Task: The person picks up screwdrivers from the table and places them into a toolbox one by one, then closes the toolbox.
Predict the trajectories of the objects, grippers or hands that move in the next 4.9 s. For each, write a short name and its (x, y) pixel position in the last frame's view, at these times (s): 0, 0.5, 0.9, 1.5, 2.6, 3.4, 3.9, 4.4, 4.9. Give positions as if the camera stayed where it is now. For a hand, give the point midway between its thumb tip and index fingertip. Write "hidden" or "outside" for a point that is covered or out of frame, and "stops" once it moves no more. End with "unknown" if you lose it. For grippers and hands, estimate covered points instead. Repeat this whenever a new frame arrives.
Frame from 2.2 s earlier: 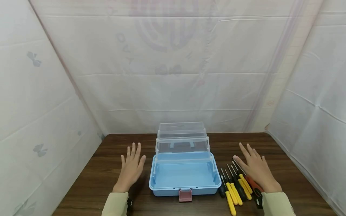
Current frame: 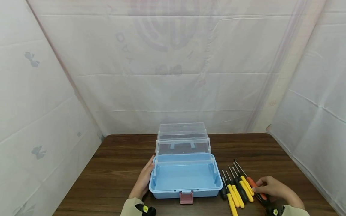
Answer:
orange and black screwdriver: (251, 181) (251, 181) (251, 180) (251, 180) (249, 176) (245, 169) (241, 165) (237, 163) (233, 161)
right hand: (251, 188) (251, 188) (251, 188) (251, 188) (250, 183) (246, 175) (242, 172) (238, 170) (234, 168)

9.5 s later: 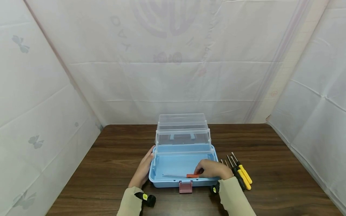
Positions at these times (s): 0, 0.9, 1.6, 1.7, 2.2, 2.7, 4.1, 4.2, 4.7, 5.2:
right hand: (192, 178) (192, 178) (190, 170) (190, 168) (198, 161) (212, 157) (236, 162) (237, 163) (237, 165) (237, 166)

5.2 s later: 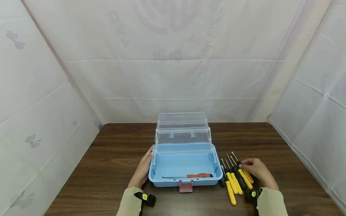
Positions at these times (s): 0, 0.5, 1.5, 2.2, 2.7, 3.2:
yellow screwdriver with black collar: (243, 169) (243, 169) (244, 169) (242, 163) (237, 158) hidden
right hand: (238, 166) (238, 167) (238, 167) (235, 160) (230, 155) unknown

